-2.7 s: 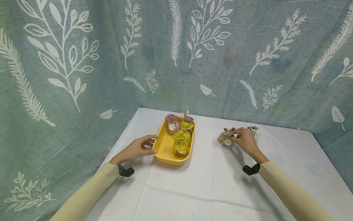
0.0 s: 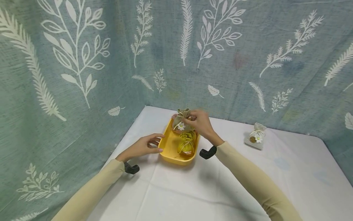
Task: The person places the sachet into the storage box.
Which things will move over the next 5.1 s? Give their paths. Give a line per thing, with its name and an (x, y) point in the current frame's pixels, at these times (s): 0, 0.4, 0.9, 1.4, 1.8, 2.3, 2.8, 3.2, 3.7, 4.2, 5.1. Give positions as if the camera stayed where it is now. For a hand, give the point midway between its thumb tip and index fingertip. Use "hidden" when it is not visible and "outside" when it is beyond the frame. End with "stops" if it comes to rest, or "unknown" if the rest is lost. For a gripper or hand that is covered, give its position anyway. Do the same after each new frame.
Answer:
olive-beige drawstring sachet: (180, 122) (174, 130) (174, 139) stops
white drawstring sachet: (256, 138) (256, 138) (256, 138) (256, 138) (256, 138) (256, 138) (264, 138) (264, 139) (264, 140) (265, 140) (247, 140)
right hand: (178, 121) (170, 128) (183, 124) (217, 121) (241, 124) (255, 129) (254, 130) (252, 131) (251, 133) (250, 137) (230, 134)

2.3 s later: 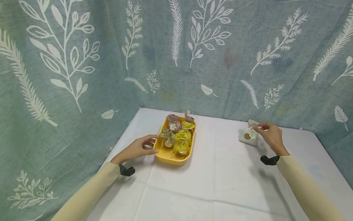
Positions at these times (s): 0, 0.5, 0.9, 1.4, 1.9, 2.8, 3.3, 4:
white drawstring sachet: (250, 134) (250, 134) (249, 135) (250, 136) (249, 135) (227, 134) (207, 138) (174, 143)
right hand: (248, 126) (247, 128) (246, 128) (244, 131) (243, 134) (223, 132) (204, 136) (172, 142)

